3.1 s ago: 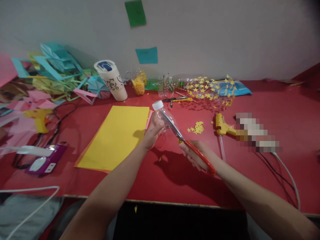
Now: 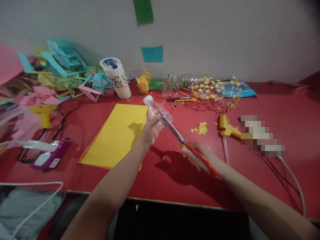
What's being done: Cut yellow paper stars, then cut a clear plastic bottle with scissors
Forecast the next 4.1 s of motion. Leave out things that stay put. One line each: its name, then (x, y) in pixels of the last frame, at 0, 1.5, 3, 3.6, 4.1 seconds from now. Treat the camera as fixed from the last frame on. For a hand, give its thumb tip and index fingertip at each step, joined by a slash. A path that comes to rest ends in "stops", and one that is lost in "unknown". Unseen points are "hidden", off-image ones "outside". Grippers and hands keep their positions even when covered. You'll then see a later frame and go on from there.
clear plastic bottle top with white cap: (157, 111) (158, 112) (163, 113) (166, 116) (152, 111)
left hand: (161, 114)/(157, 103) (158, 112)/(159, 104) (166, 118)/(162, 107) (168, 121)/(164, 109) (149, 107)/(154, 104)

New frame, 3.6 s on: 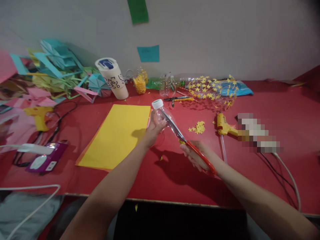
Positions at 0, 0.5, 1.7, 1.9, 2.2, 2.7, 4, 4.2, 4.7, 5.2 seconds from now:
clear plastic bottle top with white cap: (162, 116) (149, 111) (150, 113) (151, 114) (151, 114) (151, 114) (153, 112) stops
left hand: (165, 121)/(161, 109) (145, 108)/(151, 104) (151, 110)/(152, 109) (151, 109)/(152, 109) (152, 109)/(153, 109) (151, 109)/(153, 109) (155, 112)/(154, 107) (155, 111)/(154, 106) (154, 109)/(156, 108) (153, 110)/(156, 107)
right hand: (173, 145)/(188, 154) (175, 146)/(188, 153) (173, 151)/(186, 157) (172, 152)/(186, 157) (173, 152)/(186, 157) (172, 153)/(187, 157) (173, 147)/(185, 157) (171, 148)/(185, 158) (174, 146)/(185, 157) (172, 146)/(186, 157)

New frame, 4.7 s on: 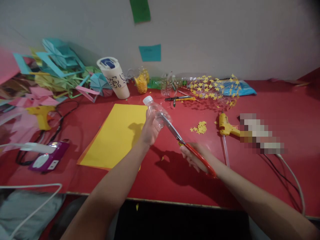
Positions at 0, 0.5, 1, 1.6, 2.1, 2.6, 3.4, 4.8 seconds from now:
clear plastic bottle top with white cap: (156, 113) (155, 112) (158, 113) (161, 114) (163, 115) (165, 116) (153, 111) (153, 113)
red-handled scissors: (185, 144) (184, 144) (185, 143) (186, 142) (186, 140) (187, 141) (190, 138) (185, 145)
left hand: (155, 109)/(158, 108) (154, 110)/(157, 107) (157, 112)/(158, 108) (162, 115)/(161, 107) (164, 116)/(162, 108) (168, 118)/(165, 110) (147, 107)/(153, 104) (150, 110)/(154, 109)
right hand: (176, 147)/(186, 157) (174, 146)/(187, 157) (175, 147)/(188, 157) (176, 145)/(187, 155) (176, 142)/(186, 155) (176, 143)/(189, 154) (178, 144)/(191, 152) (174, 151)/(188, 158)

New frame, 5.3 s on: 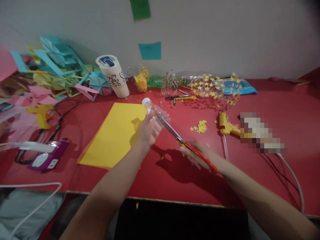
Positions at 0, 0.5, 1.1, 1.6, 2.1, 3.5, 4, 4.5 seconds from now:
clear plastic bottle top with white cap: (155, 113) (155, 113) (154, 114) (157, 113) (160, 113) (166, 111) stops
red-handled scissors: (185, 143) (184, 143) (182, 143) (182, 142) (184, 140) (187, 135) stops
left hand: (154, 109)/(157, 107) (156, 111)/(158, 109) (155, 110)/(155, 106) (159, 112)/(157, 109) (158, 107)/(159, 109) (166, 109)/(163, 103) unknown
right hand: (175, 148)/(187, 156) (173, 146)/(186, 155) (172, 146)/(185, 156) (171, 146)/(185, 156) (175, 140)/(185, 154) (178, 135)/(188, 147) stops

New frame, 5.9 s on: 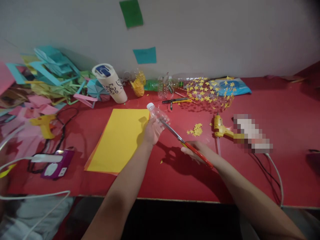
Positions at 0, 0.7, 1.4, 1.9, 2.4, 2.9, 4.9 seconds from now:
left hand: (156, 115)/(160, 115) (156, 114)/(159, 115) (156, 114)/(159, 114) (156, 114)/(160, 115) (150, 111)/(158, 113) (151, 110)/(159, 113) unknown
right hand: (176, 149)/(190, 153) (177, 148)/(187, 153) (177, 148)/(187, 154) (177, 148)/(188, 154) (175, 148)/(186, 155) (174, 147)/(184, 155) (171, 144)/(185, 153)

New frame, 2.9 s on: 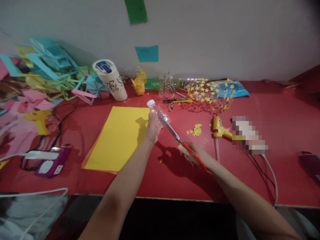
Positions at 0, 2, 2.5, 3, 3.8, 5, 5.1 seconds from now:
clear plastic bottle top with white cap: (158, 113) hidden (166, 117) (167, 117) (169, 118) (155, 114) (156, 114)
right hand: (174, 146)/(183, 155) (171, 143)/(185, 152) (174, 140)/(184, 150) (174, 141)/(183, 151) (173, 141)/(185, 150) (177, 148)/(191, 152) (177, 147)/(190, 152)

